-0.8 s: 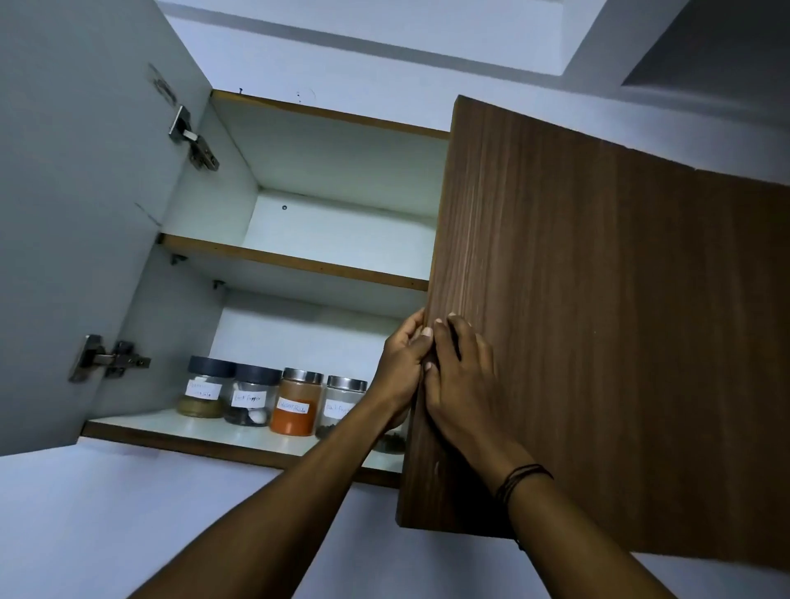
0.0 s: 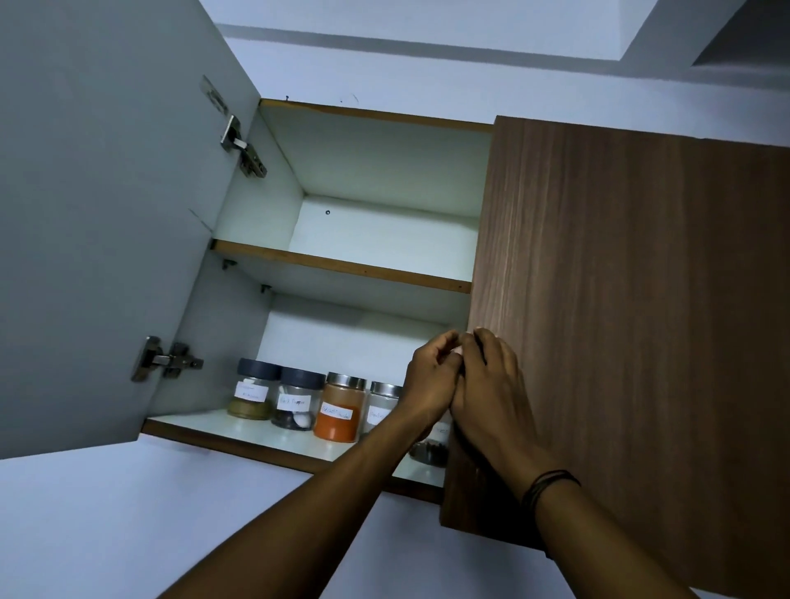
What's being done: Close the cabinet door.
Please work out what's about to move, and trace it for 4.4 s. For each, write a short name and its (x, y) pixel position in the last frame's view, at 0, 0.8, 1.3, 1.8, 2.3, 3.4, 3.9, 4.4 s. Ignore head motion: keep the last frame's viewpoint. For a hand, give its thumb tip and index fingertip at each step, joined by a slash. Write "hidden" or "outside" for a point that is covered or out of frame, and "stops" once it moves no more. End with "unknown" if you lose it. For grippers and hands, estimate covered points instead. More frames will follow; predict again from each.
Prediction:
brown wood-grain cabinet door with grey inner face: (96, 222) (96, 222) outside outside (204, 183) (326, 285) (321, 284) (318, 281)
left hand: (459, 348)/(463, 329) outside outside outside (249, 208)/(240, 113) (463, 367)/(458, 325) (459, 390)/(455, 344) (463, 379)/(447, 328)
right hand: (461, 373)/(466, 333) outside outside outside (245, 224)/(257, 143) (458, 368)/(463, 331) (460, 389)/(474, 343) (475, 381)/(501, 336)

